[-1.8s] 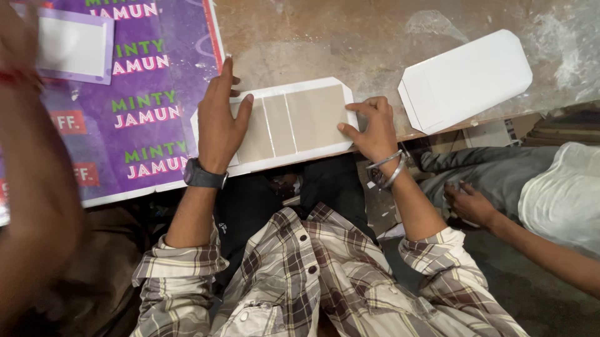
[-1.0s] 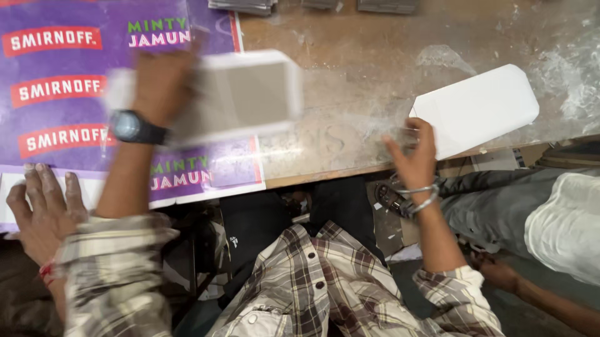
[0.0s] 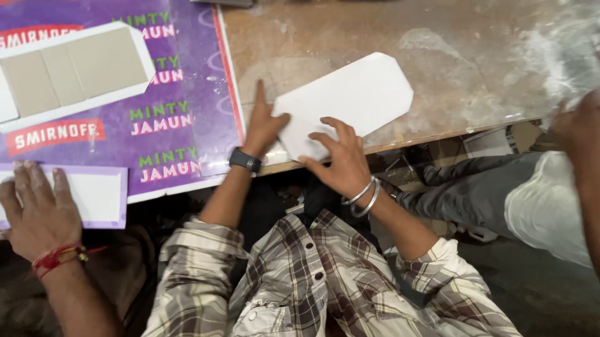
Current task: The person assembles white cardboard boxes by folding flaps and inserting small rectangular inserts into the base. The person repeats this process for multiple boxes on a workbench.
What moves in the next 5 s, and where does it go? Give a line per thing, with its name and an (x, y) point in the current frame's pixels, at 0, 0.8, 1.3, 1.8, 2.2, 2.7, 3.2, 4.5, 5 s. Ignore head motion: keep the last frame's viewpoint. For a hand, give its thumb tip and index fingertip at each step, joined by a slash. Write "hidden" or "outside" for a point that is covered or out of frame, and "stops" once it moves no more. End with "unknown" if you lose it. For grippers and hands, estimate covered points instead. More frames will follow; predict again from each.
white box wrap sheet: (343, 108) (312, 107) (311, 108) (310, 113) (310, 111) (310, 123) (301, 110) (308, 113) (301, 121)
white rectangular insert: hidden hidden hidden hidden hidden hidden hidden (270, 110) (262, 122)
left hand: (289, 115)/(259, 77) (261, 127)/(250, 113) (262, 126)/(252, 113) (262, 129)/(252, 116) (260, 130)/(249, 118) (257, 139)/(249, 112) (249, 127)/(249, 98) (277, 131)/(270, 107) (270, 130)/(264, 107)
right hand: (307, 160)/(315, 137) (274, 135)/(273, 116) (274, 134)/(275, 115) (273, 135)/(276, 114) (272, 137)/(275, 114) (319, 3)/outside unknown

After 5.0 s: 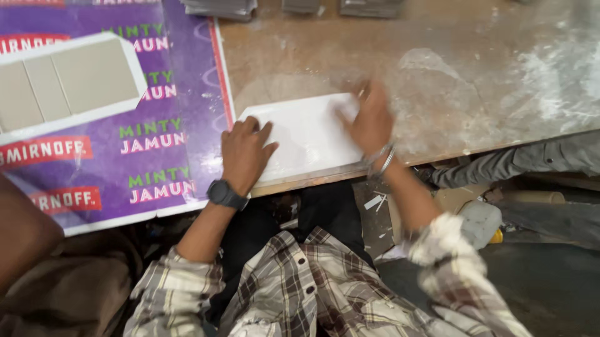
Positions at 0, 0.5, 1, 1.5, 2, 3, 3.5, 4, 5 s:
white box wrap sheet: (307, 139) (305, 132) (300, 140) (299, 137) (299, 138) (305, 144) (289, 141) (294, 140) (279, 138)
narrow grey cardboard strip: hidden hidden (304, 136) (304, 138) (303, 137) (287, 138) stops
large grey cardboard panel: hidden hidden hidden hidden hidden hidden hidden (331, 43) (319, 124)
left hand: (276, 146)/(271, 123) (267, 140)/(255, 109) (292, 140)/(287, 118) (297, 145)/(292, 124) (298, 144)/(290, 123) (299, 121)/(287, 87) unknown

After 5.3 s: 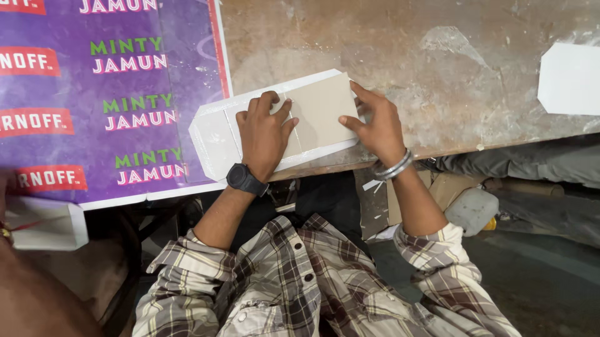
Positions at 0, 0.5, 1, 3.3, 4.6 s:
white box wrap sheet: (276, 125) (277, 125) (278, 125) hidden (65, 63)
white box wrap sheet: (576, 80) (576, 80) (576, 80) (567, 85) (328, 171)
large grey cardboard panel: (322, 112) (322, 113) (320, 113) hidden (117, 44)
right hand: (341, 123)/(351, 84) (340, 123)/(350, 87) (339, 122)/(349, 90) (499, 73)/(528, 73) (402, 140)/(390, 135)

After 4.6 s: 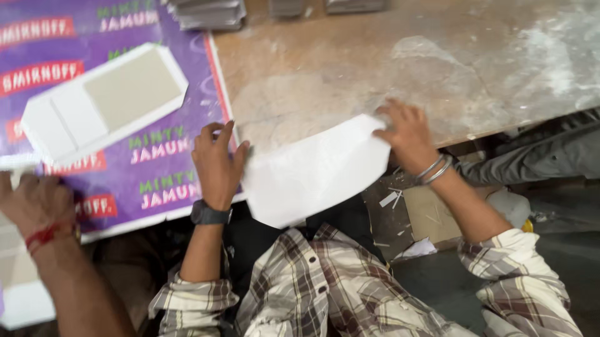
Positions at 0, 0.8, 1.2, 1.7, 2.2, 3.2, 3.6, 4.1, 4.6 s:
white box wrap sheet: (316, 170) (352, 127) (308, 139) (297, 125) (291, 121) (293, 118) (292, 116) (296, 124) (291, 124)
left hand: (246, 146)/(232, 124) (265, 179)/(258, 161) (262, 164)/(249, 149) (255, 143)/(242, 134) (257, 149)/(245, 140) (260, 149)/(249, 140) (259, 148)/(248, 139) (258, 149)/(246, 136) (252, 145)/(247, 119)
right hand: (386, 139)/(374, 135) (415, 78)/(406, 76) (371, 103)/(372, 95) (351, 115)/(348, 105) (271, 158)/(270, 135) (273, 156)/(273, 136) (273, 156)/(273, 134) (276, 159)/(278, 135) outside

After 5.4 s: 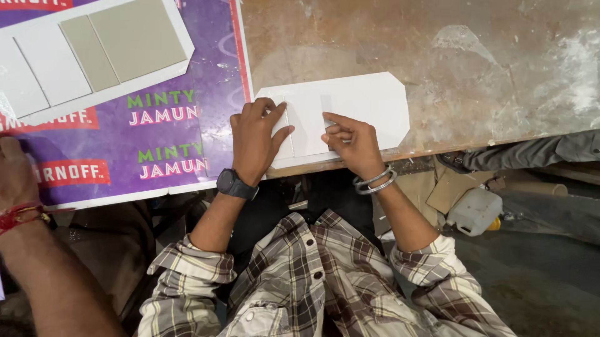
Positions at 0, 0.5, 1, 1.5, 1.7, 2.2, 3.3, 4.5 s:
white box wrap sheet: (331, 120) (331, 121) (329, 120) (328, 123) (329, 123) (331, 126) (315, 118) (308, 115)
white rectangular insert: (308, 122) (308, 121) (303, 124) (303, 130) (303, 133) (302, 139) (288, 122) (283, 113)
left hand: (292, 130)/(285, 106) (293, 133)/(287, 108) (291, 132)/(286, 107) (290, 133)/(285, 108) (290, 133)/(285, 108) (289, 133)/(285, 111) (280, 131)/(274, 109) (268, 121)/(250, 84)
right hand: (324, 137)/(326, 114) (323, 139)/(325, 115) (316, 143)/(322, 116) (314, 144)/(321, 119) (314, 144)/(319, 119) (325, 135)/(339, 113) (300, 141)/(308, 106) outside

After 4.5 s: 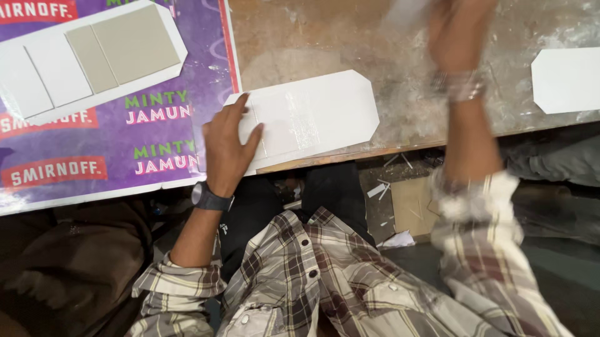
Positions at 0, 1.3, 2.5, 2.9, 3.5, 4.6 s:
white box wrap sheet: (300, 121) (299, 126) (295, 111) (303, 111) (289, 128) (290, 132)
narrow white cardboard strip: (408, 13) (303, 123) (303, 115) stops
left hand: (263, 128)/(245, 93) (297, 129)/(293, 110) (288, 111)/(281, 87) (292, 110)/(287, 84) (307, 127)/(304, 105) (307, 130)/(304, 109)
right hand: (411, 14)/outside (312, 140)/(315, 116) unknown

